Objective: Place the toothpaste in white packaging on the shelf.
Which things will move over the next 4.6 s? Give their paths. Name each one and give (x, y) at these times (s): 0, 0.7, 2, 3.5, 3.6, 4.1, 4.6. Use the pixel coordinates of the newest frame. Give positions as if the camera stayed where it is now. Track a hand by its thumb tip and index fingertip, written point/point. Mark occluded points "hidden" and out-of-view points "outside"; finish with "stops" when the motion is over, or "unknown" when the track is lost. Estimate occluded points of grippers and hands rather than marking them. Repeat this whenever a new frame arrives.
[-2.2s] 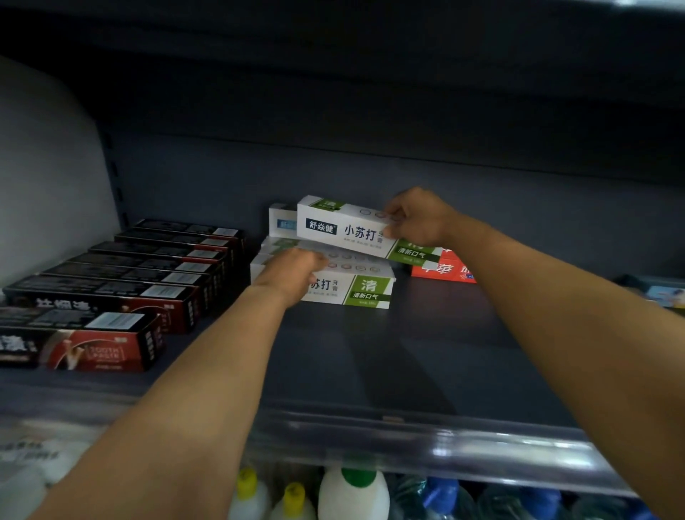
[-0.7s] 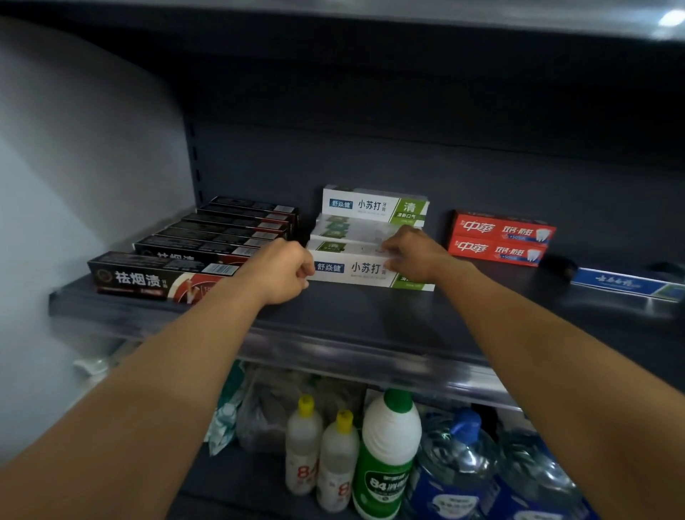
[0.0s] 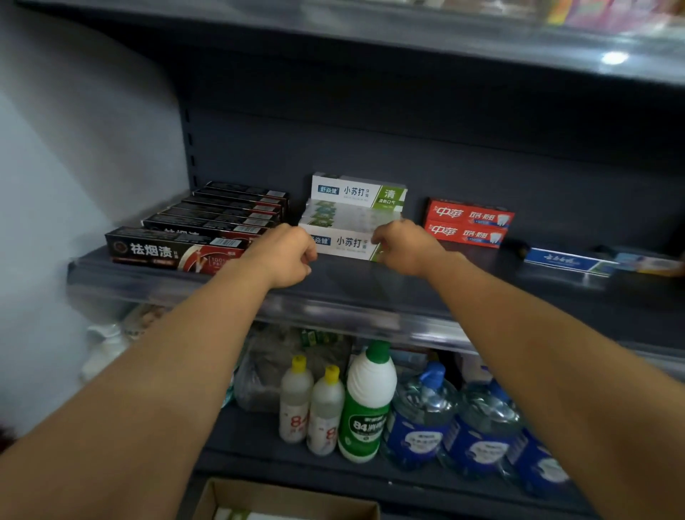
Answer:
left hand: (307, 267)/(313, 255) (265, 441)/(275, 429) outside outside outside outside outside
right hand: (381, 256)/(373, 240) (350, 425)/(331, 410) outside outside outside outside/(319, 518) outside/(320, 516)

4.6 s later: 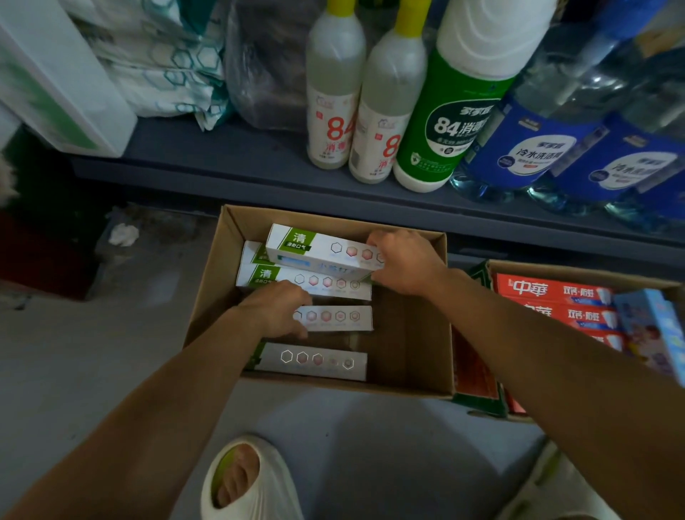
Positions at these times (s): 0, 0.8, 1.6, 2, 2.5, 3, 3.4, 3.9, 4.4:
white and green toothpaste box: (330, 254) (367, 226) hidden hidden outside outside outside hidden hidden
white and green toothpaste box: (312, 318) (331, 301) hidden hidden outside outside outside hidden outside
left hand: (308, 332)/(309, 312) (298, 316)/(319, 282) unknown
right hand: (370, 271)/(368, 246) (420, 245)/(412, 206) unknown

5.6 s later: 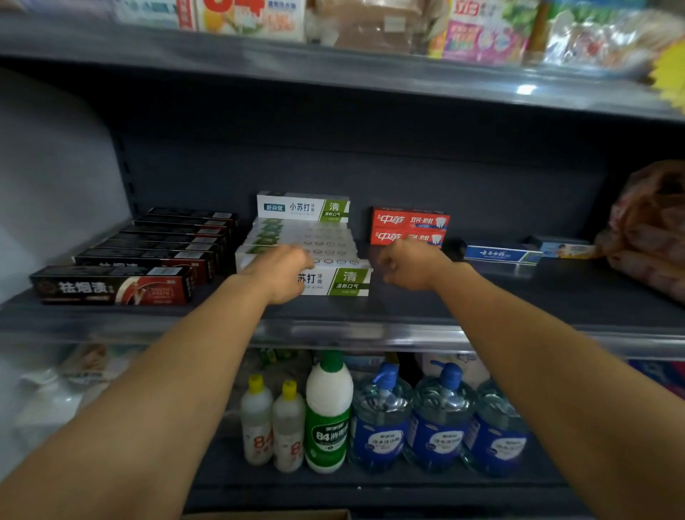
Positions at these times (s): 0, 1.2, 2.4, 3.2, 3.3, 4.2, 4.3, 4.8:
white and green toothpaste box: outside outside outside outside outside (250, 487) (259, 448) (292, 294)
white and green toothpaste box: hidden outside outside outside outside outside outside (215, 364)
left hand: (299, 281)/(311, 263) outside outside outside outside outside outside/(214, 504) (205, 368)/(230, 335)
right hand: (388, 276)/(386, 270) outside outside outside outside (303, 464)/(306, 438) (312, 431)/(317, 403) (326, 294)/(327, 273)

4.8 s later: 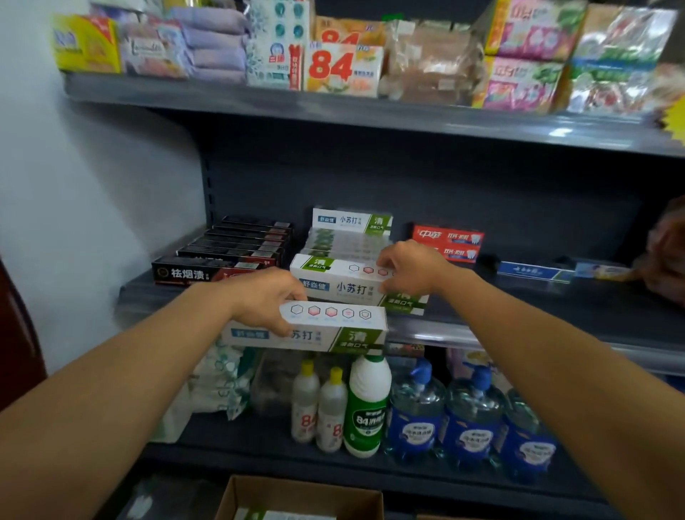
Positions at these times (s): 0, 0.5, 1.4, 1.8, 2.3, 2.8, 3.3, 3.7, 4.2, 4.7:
white and green toothpaste box: (305, 326) (312, 309) (330, 281) (342, 250) (346, 235) (349, 228) (354, 224) stops
left hand: (291, 333)/(307, 312) (301, 319)/(314, 301) (317, 291)/(328, 275) (330, 257)/(339, 245) (336, 240)/(344, 230) (342, 226)/(348, 219) (347, 221)/(356, 217) (349, 223)/(356, 211) (340, 240)/(348, 238) (318, 347)/(331, 346)
right hand: (379, 288)/(379, 272) (374, 289)/(371, 274) (395, 262)/(390, 252) (418, 245)/(411, 244) (424, 246)/(414, 247) (414, 245)/(406, 246) (412, 246)/(406, 247) (414, 248)/(408, 250) (429, 255)/(421, 260) (426, 335)/(413, 337)

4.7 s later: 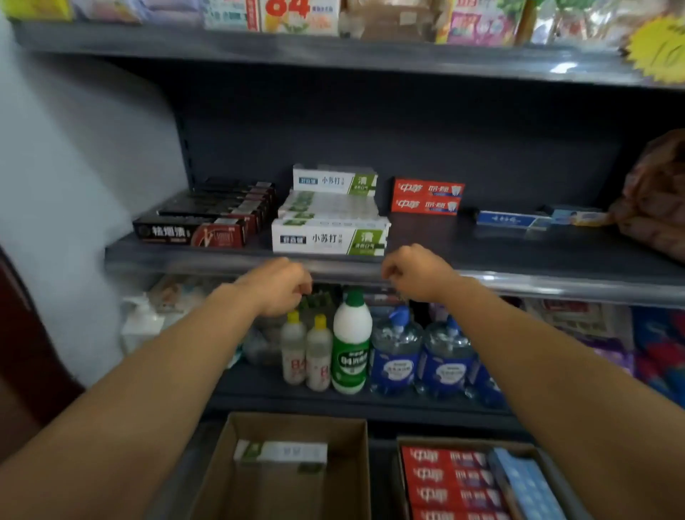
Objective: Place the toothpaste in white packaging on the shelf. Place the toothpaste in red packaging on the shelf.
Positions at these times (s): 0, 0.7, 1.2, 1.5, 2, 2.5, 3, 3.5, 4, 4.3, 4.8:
white and green toothpaste box: (280, 454) (280, 454) (282, 447) (278, 465) (282, 472) (321, 458) (363, 446) (364, 443) (364, 441) (362, 440) (376, 420)
red toothpaste box: (444, 458) (444, 458) (444, 458) (444, 458) (444, 458) (444, 458) (444, 458) (441, 458) (443, 463) (442, 458) (475, 425)
left hand: (294, 293)/(307, 292) (269, 462)/(282, 449) (278, 465)/(286, 442) (279, 484)/(285, 456) (281, 489)/(287, 466) (314, 466)/(318, 439) (356, 456)/(356, 430) (355, 455)/(357, 429) (356, 454)/(357, 428) (355, 452)/(357, 426) (365, 426)/(365, 395)
right hand: (397, 278)/(385, 281) (329, 439)/(320, 442) (324, 451)/(315, 449) (321, 456)/(315, 458) (331, 451)/(324, 454) (415, 446)/(407, 446) (428, 464)/(422, 449) (433, 460)/(427, 442) (429, 471)/(418, 450) (435, 465)/(429, 452) (461, 427)/(449, 412)

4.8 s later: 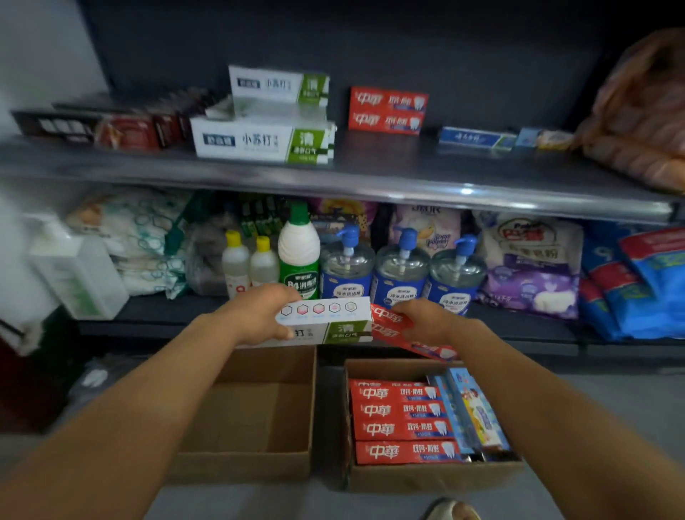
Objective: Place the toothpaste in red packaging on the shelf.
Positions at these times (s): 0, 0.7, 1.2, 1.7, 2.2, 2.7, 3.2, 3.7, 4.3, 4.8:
white and green toothpaste box: (303, 323) (256, 151) (263, 82) (275, 94) (276, 91) (276, 87) (276, 80) stops
red toothpaste box: (412, 331) (450, 165) (413, 104) (399, 100) (389, 112) (386, 114) (400, 114) (416, 121) (389, 122) (387, 120)
left hand: (296, 333)/(301, 305) (242, 165)/(257, 136) (255, 91)/(261, 73) (270, 93)/(278, 78) (273, 87)/(281, 67) (276, 80)/(283, 69) (298, 86)/(307, 87) (330, 98)/(338, 98) (345, 96)/(352, 95) (345, 100)/(352, 97)
right hand: (399, 334)/(390, 322) (439, 168)/(424, 162) (403, 103)/(392, 84) (392, 98)/(383, 88) (386, 112)/(376, 101) (382, 115)/(373, 103) (393, 115)/(382, 99) (409, 124)/(398, 106) (386, 123)/(378, 118) (393, 120)/(386, 111)

